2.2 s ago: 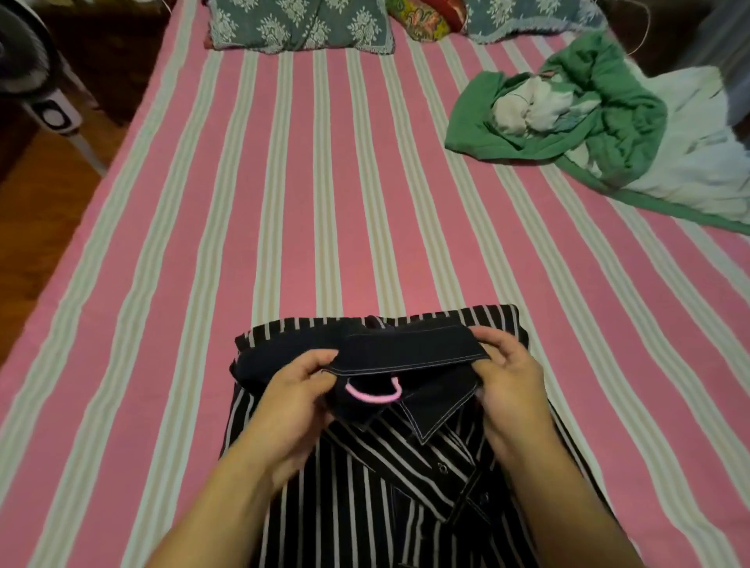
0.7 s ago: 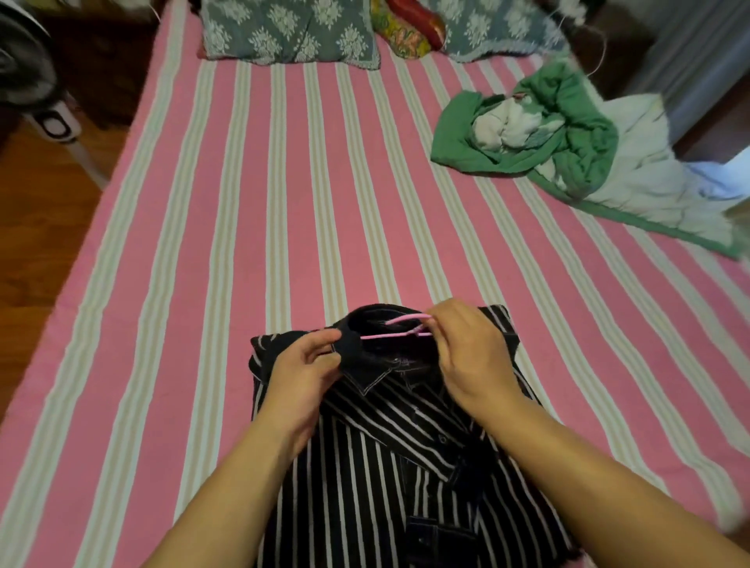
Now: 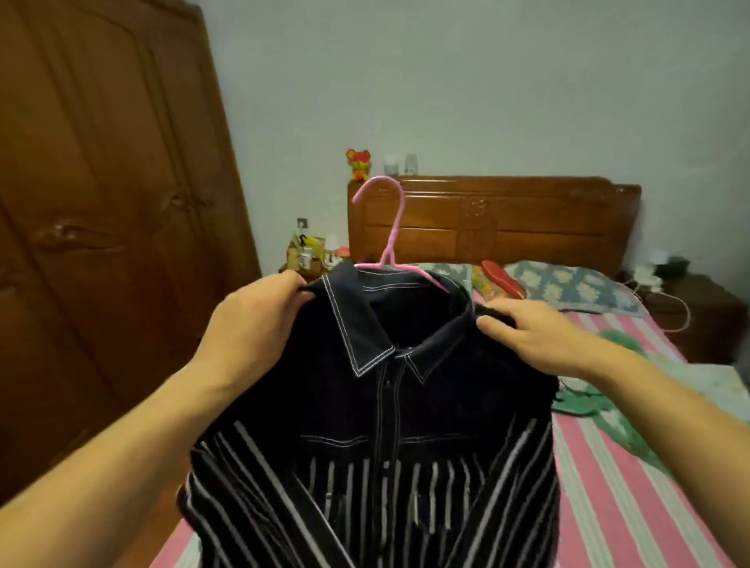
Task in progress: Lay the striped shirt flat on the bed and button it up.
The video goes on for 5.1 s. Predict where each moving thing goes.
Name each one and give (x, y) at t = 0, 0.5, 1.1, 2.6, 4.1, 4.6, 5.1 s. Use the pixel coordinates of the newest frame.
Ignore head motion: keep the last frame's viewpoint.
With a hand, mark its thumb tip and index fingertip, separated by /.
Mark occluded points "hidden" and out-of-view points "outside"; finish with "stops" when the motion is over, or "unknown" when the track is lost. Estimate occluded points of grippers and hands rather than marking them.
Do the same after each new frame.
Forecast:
black collared shirt with striped lower half: (381, 433) (218, 471) outside hidden hidden hidden hidden
bright pink plastic hanger: (388, 258) (104, 271) outside hidden hidden hidden hidden
left hand: (308, 292)/(303, 295) outside outside unknown
right hand: (476, 316)/(481, 330) (370, 294)/(398, 329) outside unknown

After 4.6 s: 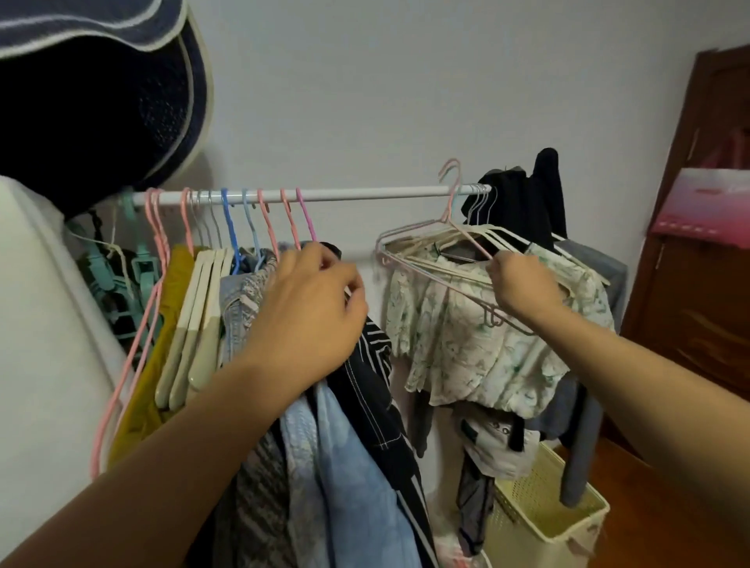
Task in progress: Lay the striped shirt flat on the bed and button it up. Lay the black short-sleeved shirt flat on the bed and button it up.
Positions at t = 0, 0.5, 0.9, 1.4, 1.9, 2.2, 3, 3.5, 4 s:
pale pink wire hanger: (451, 252) outside hidden hidden hidden hidden hidden hidden hidden
light blue wire hanger: (451, 255) outside hidden hidden hidden hidden hidden hidden hidden
left hand: (357, 284)/(359, 288) (746, 530)/outside unknown
right hand: (492, 262)/(497, 274) outside unknown

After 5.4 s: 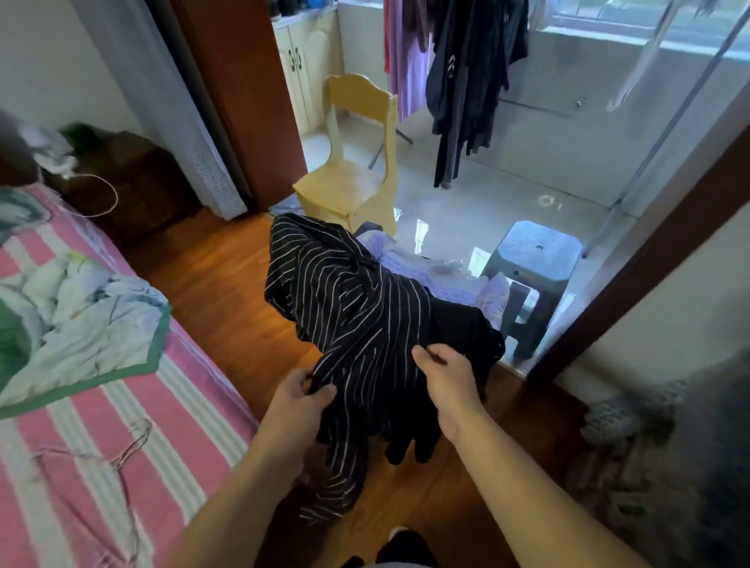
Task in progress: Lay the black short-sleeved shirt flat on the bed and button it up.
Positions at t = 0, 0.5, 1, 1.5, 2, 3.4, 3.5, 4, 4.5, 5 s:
black pinstriped button-up shirt: (352, 328) (302, 302) (261, 371) outside hidden outside outside outside outside outside
left hand: (332, 387)/(336, 372) (288, 372)/(296, 339) (169, 346)/(194, 332) unknown
right hand: (415, 346)/(419, 344) (314, 351)/(305, 350) (342, 259)/(325, 252) outside unknown

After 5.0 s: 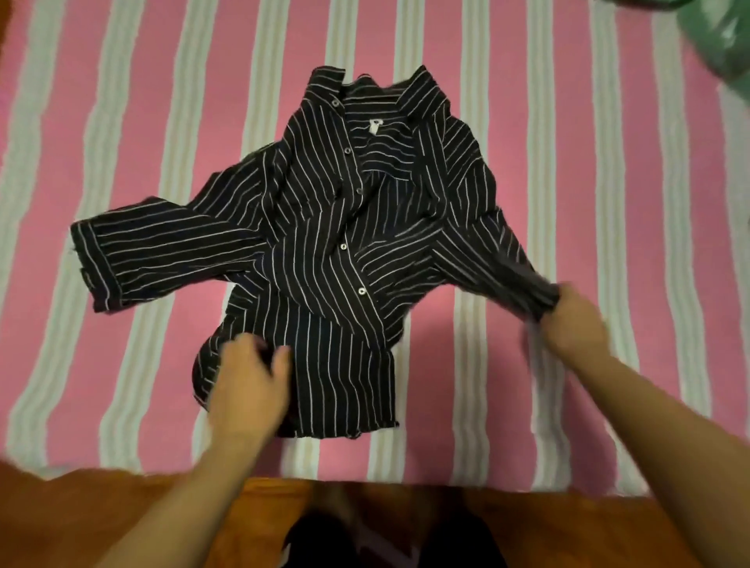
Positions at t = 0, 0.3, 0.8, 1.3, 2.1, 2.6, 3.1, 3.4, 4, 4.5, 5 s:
pale pink wire hanger: outside outside outside outside outside outside (587, 190) (501, 176) (454, 196) (387, 193) (394, 169)
black pinstriped button-up shirt: (346, 258) (360, 258) (368, 254) (370, 272) (370, 272) (370, 272) (370, 272) (373, 295) (389, 288) (383, 287) (377, 275)
left hand: (287, 347)/(263, 347) (331, 378)/(315, 366) (246, 407)/(240, 429) (427, 368)/(420, 366) (573, 355)/(571, 332) (578, 360)/(579, 329) (457, 259)/(444, 242) (392, 190)/(360, 166) (285, 116)/(299, 135) (312, 132)/(308, 117) (301, 133)/(310, 124)
right hand: (551, 311)/(555, 300) (624, 264)/(674, 226) (488, 352)/(478, 346) (602, 364)/(599, 358) outside outside (612, 298)/(631, 260) (505, 269)/(528, 235) (512, 274)/(525, 225) (418, 172)/(417, 171) (471, 122)/(473, 117)

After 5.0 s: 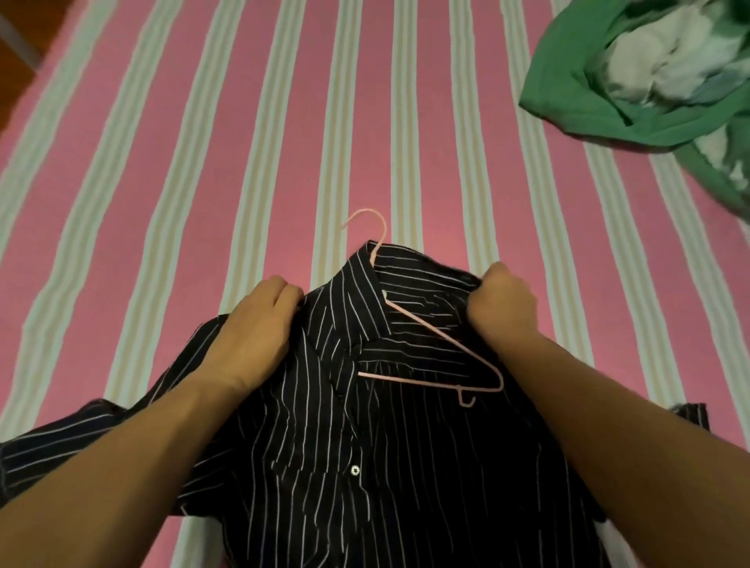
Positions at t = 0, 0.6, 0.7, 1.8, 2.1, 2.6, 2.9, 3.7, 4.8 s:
pale pink wire hanger: (398, 340) (409, 295) (410, 274) (393, 253) stops
black pinstriped button-up shirt: (381, 433) (397, 398) (389, 388) (391, 458) (394, 458) (395, 492) (380, 511) outside outside
left hand: (286, 314)/(298, 304) (315, 282)/(318, 268) (320, 264)/(318, 255) outside outside outside outside outside outside
right hand: (488, 291)/(488, 282) (487, 205)/(483, 216) (454, 199)/(444, 204) outside outside outside outside outside outside

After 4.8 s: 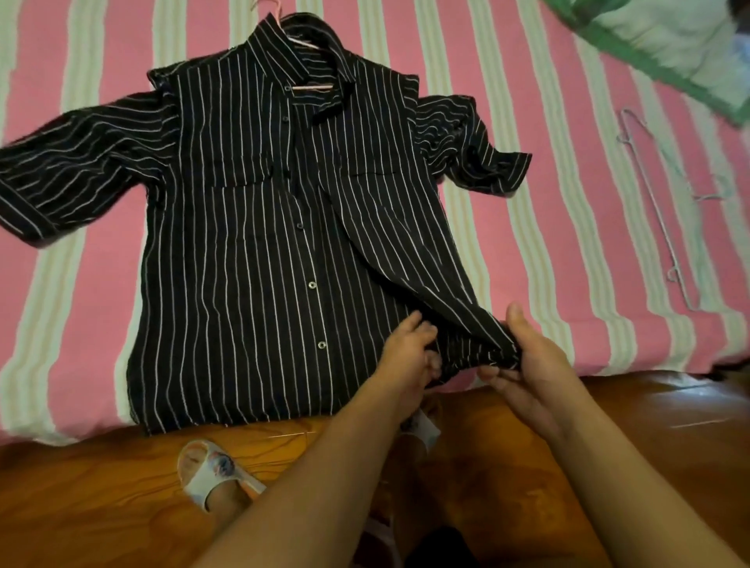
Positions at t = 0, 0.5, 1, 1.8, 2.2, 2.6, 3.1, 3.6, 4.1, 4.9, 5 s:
black pinstriped button-up shirt: (299, 234) (311, 226) (313, 222) (302, 227) (304, 231) (289, 260) (307, 291) (319, 290) (313, 287) stops
left hand: (429, 331)/(420, 312) (386, 243)/(388, 220) (398, 325)/(393, 268) (385, 316)/(385, 329) (359, 409)/(355, 393) (306, 336)/(317, 334) (305, 336)/(319, 336) (327, 355)/(327, 361) (313, 348)/(317, 353) (317, 343)/(323, 347) (318, 342)/(324, 346)
right hand: (506, 302)/(475, 326) (513, 310)/(504, 324) (491, 322)/(484, 359) (528, 384)/(518, 370) (450, 368)/(437, 361) (318, 357)/(330, 342) (356, 355)/(358, 371) (351, 353)/(350, 368) (336, 345)/(329, 338) (327, 358)/(327, 347) (325, 360)/(325, 346)

